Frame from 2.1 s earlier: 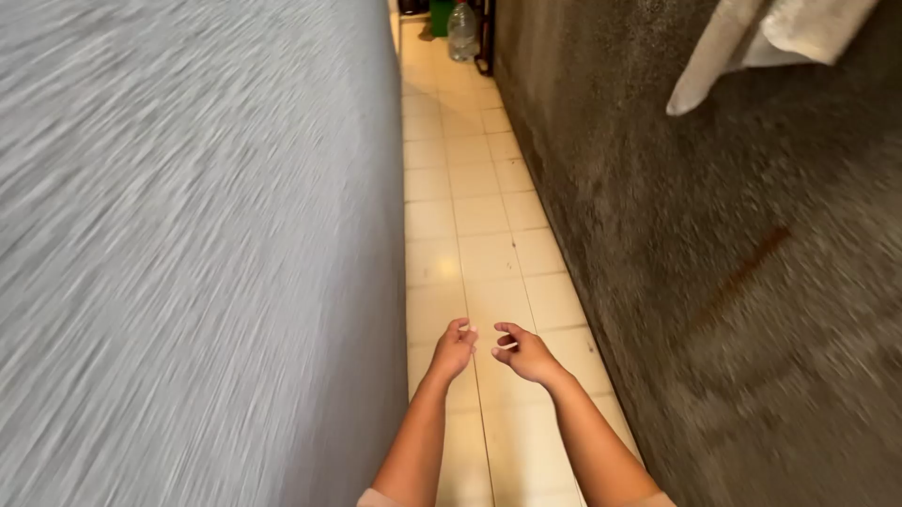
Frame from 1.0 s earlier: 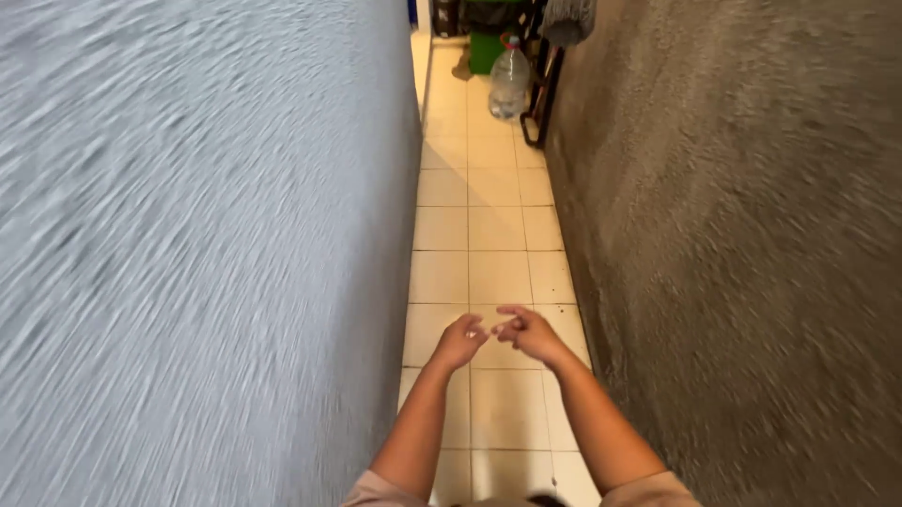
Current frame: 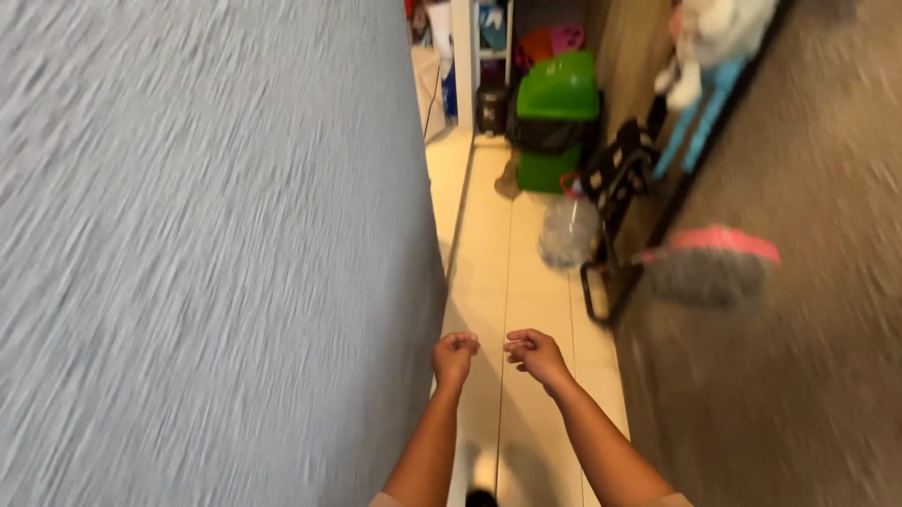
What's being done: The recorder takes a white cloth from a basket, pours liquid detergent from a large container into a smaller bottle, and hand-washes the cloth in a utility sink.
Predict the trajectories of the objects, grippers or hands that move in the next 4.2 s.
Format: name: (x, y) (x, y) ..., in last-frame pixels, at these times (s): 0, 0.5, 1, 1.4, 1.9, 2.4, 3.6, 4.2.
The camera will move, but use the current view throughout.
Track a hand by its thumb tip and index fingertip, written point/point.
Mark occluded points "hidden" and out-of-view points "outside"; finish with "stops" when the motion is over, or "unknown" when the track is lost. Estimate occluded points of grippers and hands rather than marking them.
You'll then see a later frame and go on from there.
left hand: (475, 333)/(475, 333) (494, 181)/(487, 177) (480, 111)/(472, 111) (460, 64)/(456, 66) (437, 43)/(432, 46) (415, 45)/(413, 49) (410, 73)/(409, 75) (406, 78)/(406, 85)
right hand: (510, 344)/(508, 336) (513, 171)/(510, 171) (487, 106)/(485, 107) (465, 53)/(464, 56) (446, 31)/(444, 34) (425, 43)/(424, 45) (415, 91)/(416, 87) (417, 89)/(418, 92)

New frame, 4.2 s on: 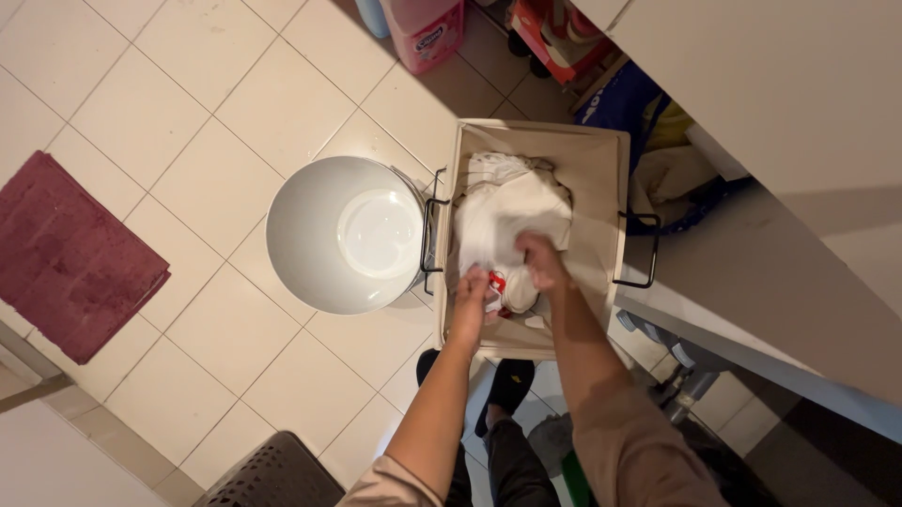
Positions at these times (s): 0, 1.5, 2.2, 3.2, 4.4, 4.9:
white cloth bundle: (512, 225) (525, 235) (281, 86) outside hidden outside
left hand: (484, 275)/(480, 268) (503, 404)/(397, 286) unknown
right hand: (523, 245)/(523, 249) (633, 281)/(632, 279) outside/(434, 316) unknown

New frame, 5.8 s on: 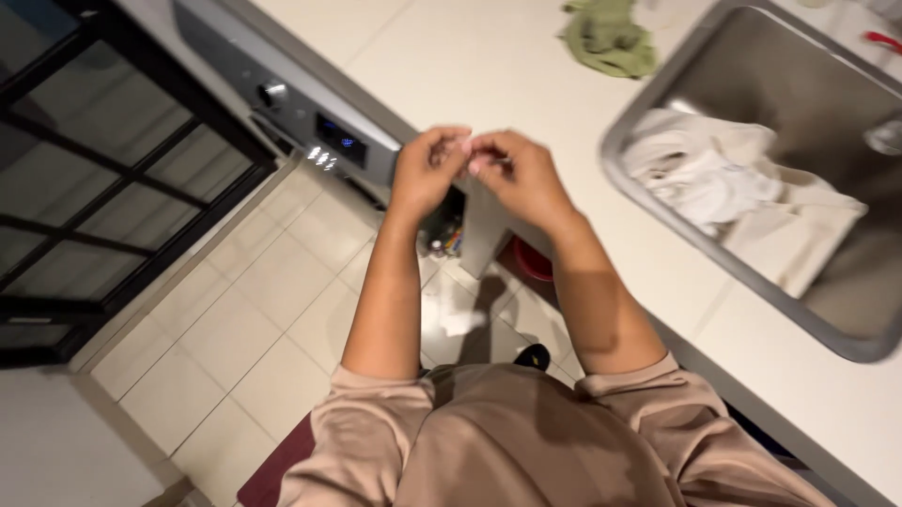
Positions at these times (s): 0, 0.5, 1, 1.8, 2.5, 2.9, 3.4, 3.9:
small red-labelled bottle: (437, 246) (437, 246) (437, 252) (421, 263) (461, 215) (618, 206) (763, 200) (809, 261)
small white bottle cap: hidden (416, 221) (437, 244) (432, 254) (499, 174) (714, 182) outside outside
left hand: (466, 144)/(468, 128) (408, 263)/(409, 257) (423, 277)/(423, 269) (424, 270)/(415, 246) (471, 227)/(488, 201) (652, 234)/(656, 206) (828, 234)/(845, 198) (876, 289)/outside
right hand: (475, 166)/(472, 147) (421, 271)/(427, 264) (436, 259)/(439, 243) (422, 254)/(434, 255) (462, 186)/(459, 144) (709, 199)/(727, 154) outside outside

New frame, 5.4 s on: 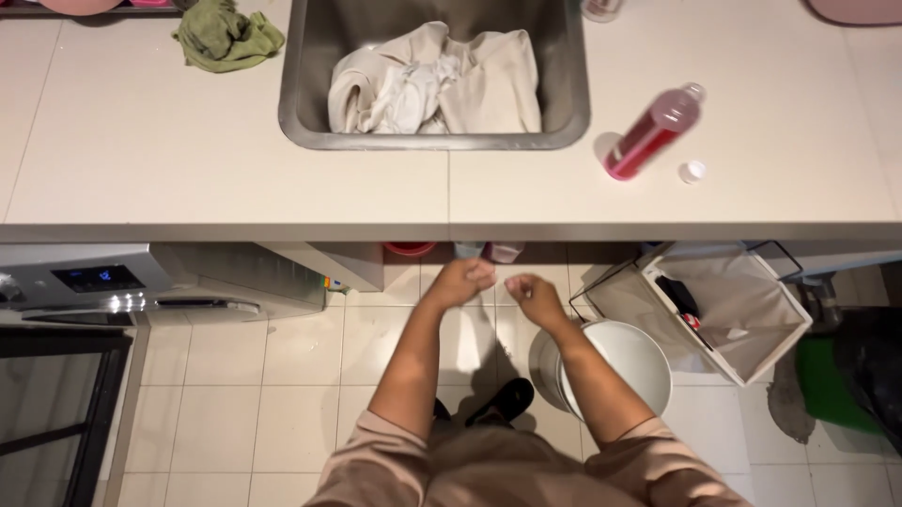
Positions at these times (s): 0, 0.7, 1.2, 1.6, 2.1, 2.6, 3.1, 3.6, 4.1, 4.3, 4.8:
large pink detergent jug: (505, 252) (505, 252) (498, 245) (498, 338) (523, 369) (831, 416) outside outside (901, 9) outside outside
wide white jug cap: hidden hidden (503, 226) (490, 294) (509, 340) outside outside outside outside outside outside
left hand: (495, 279)/(494, 271) (473, 282)/(474, 280) (468, 275)/(469, 274) (485, 307)/(482, 285) (517, 354)/(517, 315) outside outside outside outside outside outside
right hand: (506, 288)/(506, 282) (487, 257)/(500, 245) (489, 252)/(505, 240) (499, 323)/(505, 313) (541, 386)/(538, 362) outside outside outside outside outside outside

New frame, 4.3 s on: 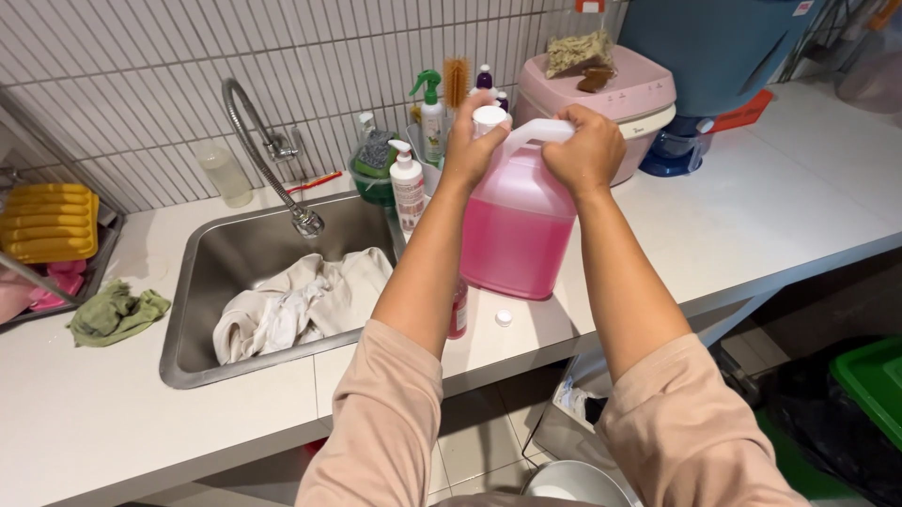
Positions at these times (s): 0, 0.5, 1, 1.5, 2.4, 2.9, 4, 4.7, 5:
small red-labelled bottle: (458, 310) (458, 310) (458, 310) (458, 310) (458, 310) (452, 336) (371, 231) (338, 239) (308, 236)
large pink detergent jug: (519, 215) (523, 214) (523, 215) (519, 214) (528, 229) (528, 229) (479, 220) (427, 218) (428, 214)
wide white jug cap: (489, 117) (496, 116) (496, 117) (498, 114) (426, 308) hidden (444, 354) stops
left hand: (508, 119)/(478, 90) (517, 123)/(483, 88) (525, 123)/(488, 93) (516, 126)/(488, 88) (429, 319)/(426, 301) (463, 382)/(445, 328) (382, 259)/(368, 222) (352, 258)/(340, 217) (323, 256)/(301, 222)
right hand: (555, 137)/(556, 123) (559, 138)/(563, 125) (558, 139)/(562, 124) (555, 139)/(563, 125) (485, 263)/(467, 242) (440, 344)/(454, 294) (462, 150)/(475, 140) (358, 169)/(390, 161) (346, 192)/(377, 174)

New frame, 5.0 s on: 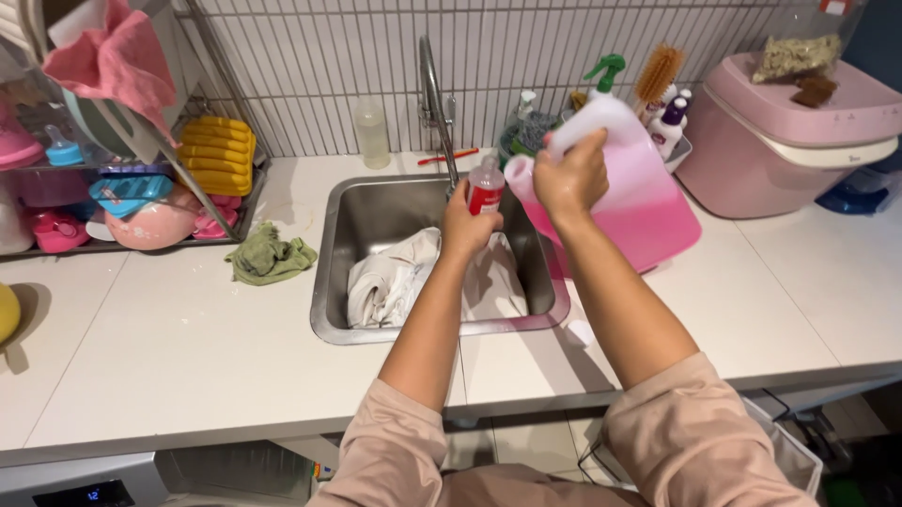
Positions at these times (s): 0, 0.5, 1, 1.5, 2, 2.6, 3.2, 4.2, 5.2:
small red-labelled bottle: (483, 192) (499, 217) (475, 241) (468, 255) (473, 262) (472, 267) stops
large pink detergent jug: (613, 190) (619, 200) (603, 218) (596, 225) stops
left hand: (498, 216)/(479, 175) (504, 243)/(492, 207) (476, 265)/(467, 231) (472, 285)/(461, 251) (478, 291)/(466, 255) (477, 298)/(466, 260) (478, 297)/(474, 264) stops
right hand: (544, 150)/(588, 135) (557, 157)/(597, 144) (521, 189)/(555, 173) (509, 203)/(539, 186) (509, 203)/(540, 187) (506, 207)/(537, 190) stops

